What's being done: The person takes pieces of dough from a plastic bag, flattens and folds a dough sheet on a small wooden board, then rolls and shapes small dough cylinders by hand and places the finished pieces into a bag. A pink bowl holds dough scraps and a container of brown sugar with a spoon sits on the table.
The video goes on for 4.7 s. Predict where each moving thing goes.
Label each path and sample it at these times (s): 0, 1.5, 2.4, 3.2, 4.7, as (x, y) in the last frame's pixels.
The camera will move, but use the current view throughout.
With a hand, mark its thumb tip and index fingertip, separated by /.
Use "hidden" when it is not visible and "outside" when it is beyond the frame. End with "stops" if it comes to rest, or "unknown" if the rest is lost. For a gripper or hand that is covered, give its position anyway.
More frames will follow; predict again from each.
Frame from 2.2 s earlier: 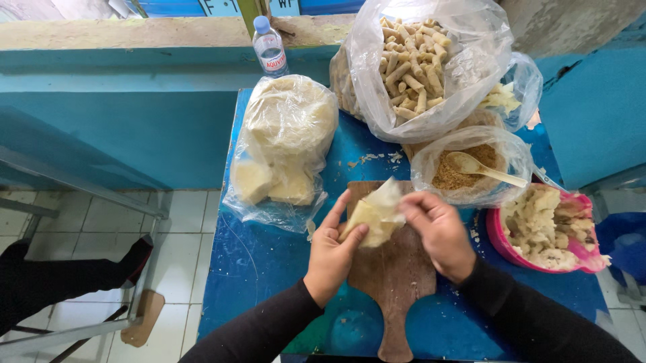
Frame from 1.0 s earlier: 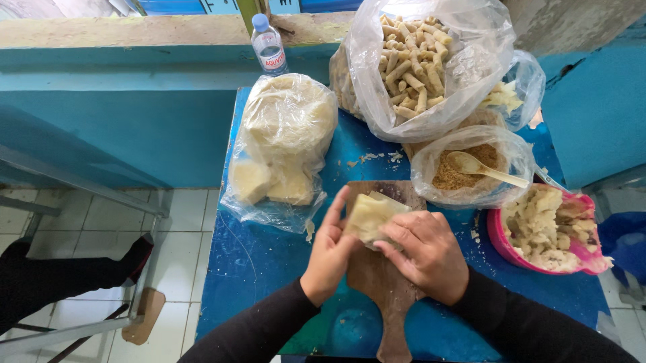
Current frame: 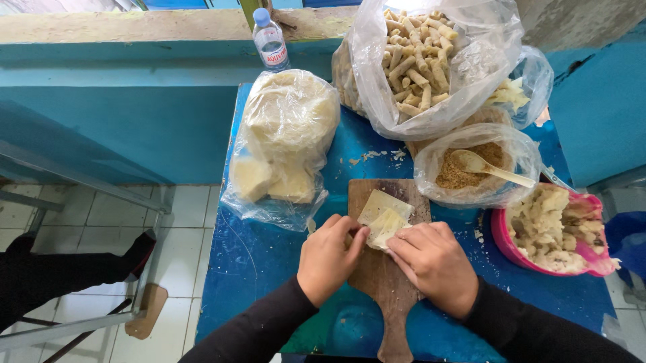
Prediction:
stack of thin dough sheets: (349, 238) hidden hidden (350, 222) (365, 232)
left hand: (365, 232)/(356, 234) (362, 227)/(351, 226) (363, 231)/(353, 232) (361, 221)/(348, 216) (356, 219)/(359, 211)
right hand: (392, 256)/(391, 244) (399, 230)/(409, 225) (406, 221)/(411, 219) (412, 214)/(414, 208) (405, 226)/(408, 216)

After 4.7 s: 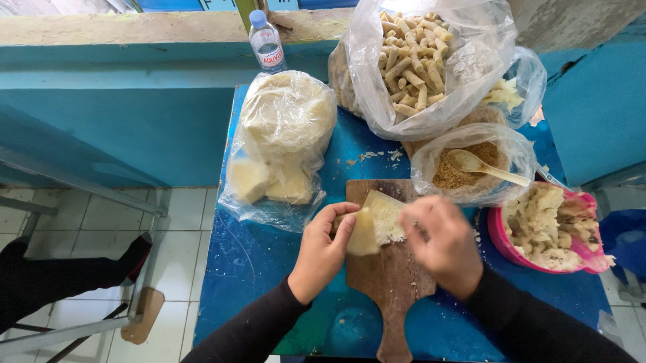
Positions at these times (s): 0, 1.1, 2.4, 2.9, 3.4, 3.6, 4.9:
stack of thin dough sheets: (361, 232) (372, 231) (336, 209) (344, 214) (345, 216) (346, 216) (375, 228)
left hand: (352, 219)/(355, 211) (372, 240)/(348, 192) (333, 213)/(322, 192) (342, 217)/(333, 196) (343, 218)/(335, 197) (344, 218)/(336, 197) (372, 244)/(354, 199)
right hand: (401, 225)/(404, 215) (391, 233)/(389, 229) (391, 246)/(387, 232) (379, 254)/(379, 239) (404, 229)/(409, 225) (403, 229)/(410, 227) (385, 251)/(390, 237)

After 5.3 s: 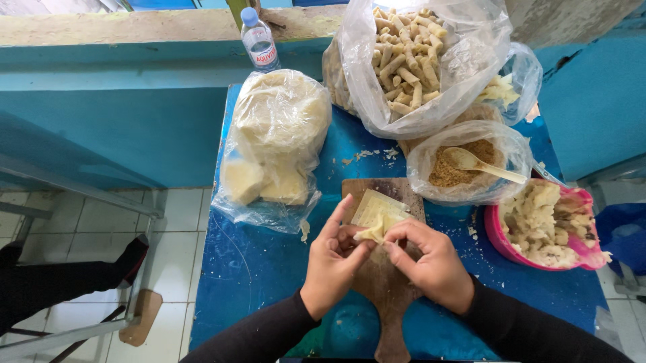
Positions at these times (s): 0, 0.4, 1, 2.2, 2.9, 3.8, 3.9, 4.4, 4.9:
stack of thin dough sheets: (371, 232) (367, 233) (337, 216) (370, 242) (340, 241) (356, 234) (362, 232) (381, 230) (380, 241)
left hand: (371, 245)/(348, 197) (361, 240)/(344, 198) (331, 221)/(319, 195) (374, 244)/(366, 224) (340, 229)/(332, 211) (356, 230)/(350, 212) (359, 234)/(353, 213) (378, 251)/(367, 211) (375, 247)/(363, 217)
right hand: (389, 249)/(390, 245) (393, 237)/(394, 230) (393, 247)/(392, 236) (392, 251)/(386, 238) (404, 252)/(398, 235) (383, 275)/(392, 253) (382, 270)/(395, 246) (394, 254)/(394, 243) (391, 254)/(390, 245)

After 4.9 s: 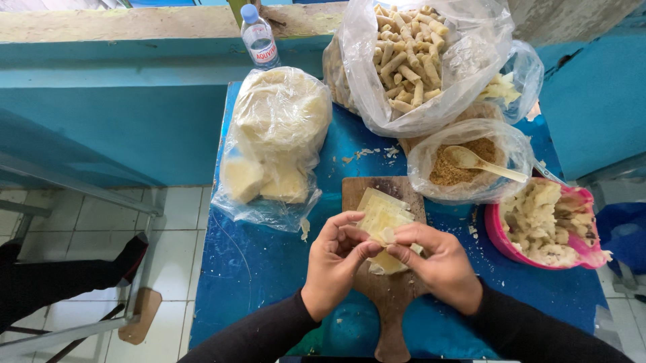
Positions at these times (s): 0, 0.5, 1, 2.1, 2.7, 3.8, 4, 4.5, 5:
stack of thin dough sheets: (380, 240) (348, 219) (352, 217) (388, 250) (402, 292) (392, 301) (400, 307) (402, 308) (351, 298)
thin square dough sheet: hidden (437, 201) (391, 252) (400, 267) stops
left hand: (374, 246)/(363, 215) (335, 224)/(337, 210) (338, 223)/(338, 208) (384, 260)/(380, 230) (403, 320)/(404, 311) (397, 327)/(395, 320) (398, 329)/(397, 324) (365, 307)/(375, 304) (334, 292)/(333, 295)
right hand: (391, 253)/(390, 244) (447, 202)/(440, 199) (393, 279)/(389, 266) (398, 263)/(397, 253) (412, 307)/(410, 297) (411, 325)/(409, 315) (412, 321)/(412, 315) (447, 305)/(434, 303) (457, 261)/(459, 251)

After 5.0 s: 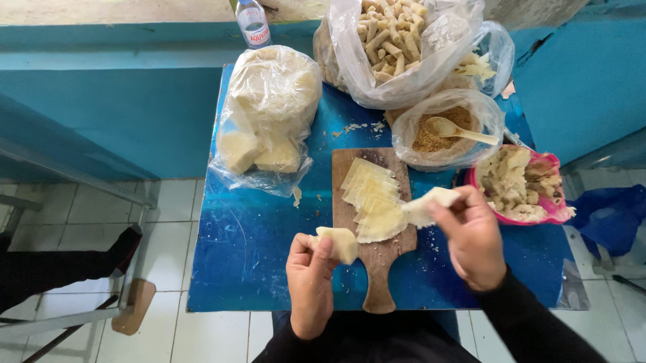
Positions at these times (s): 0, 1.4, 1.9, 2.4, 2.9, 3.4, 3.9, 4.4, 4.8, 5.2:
stack of thin dough sheets: (338, 244) (334, 242) (337, 243) (374, 240) (388, 232) (394, 233) (383, 235) stops
wooden paddle cutting board: (373, 216) (373, 216) (373, 216) (373, 216) (373, 216) (373, 216) (372, 216) (365, 210) stops
thin square dough sheet: (428, 206) (381, 222) (382, 224) (384, 217) hidden hidden hidden hidden hidden hidden
left hand: (322, 239)/(321, 243) (337, 243)/(304, 212) (334, 245)/(308, 215) (374, 248)/(349, 214) (388, 245)/(366, 204) (408, 262)/(378, 213) (400, 280)/(385, 222) (375, 277)/(361, 218) (365, 244)/(350, 202) (366, 240)/(349, 203)
right hand: (433, 206)/(435, 198) (388, 233)/(389, 224) (377, 248)/(382, 235) (402, 236)/(405, 233) (399, 224)/(396, 203) (418, 229)/(418, 216) (494, 236)/(505, 185) (500, 240)/(514, 202) (435, 251)/(407, 223) (414, 220)/(379, 202)

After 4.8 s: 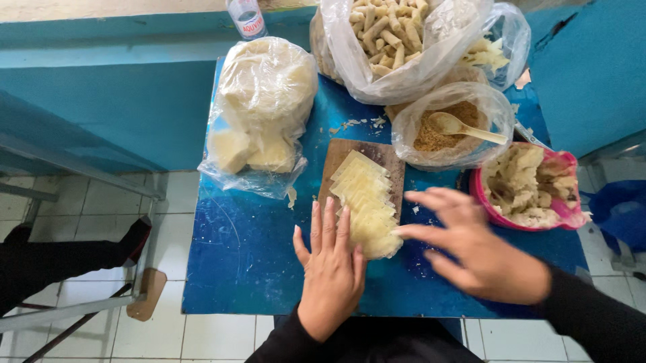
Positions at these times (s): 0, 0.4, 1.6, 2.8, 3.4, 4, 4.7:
left hand: (358, 251)/(342, 207) (360, 246)/(342, 207) (356, 235)/(341, 197) (352, 235)/(336, 196) (351, 236)/(335, 199) stops
right hand: (430, 260)/(401, 232) (410, 225)/(373, 206) (384, 163)/(353, 149) (378, 178)/(348, 158) (383, 176)/(343, 165) (403, 193)/(363, 174) (416, 199)/(384, 182)

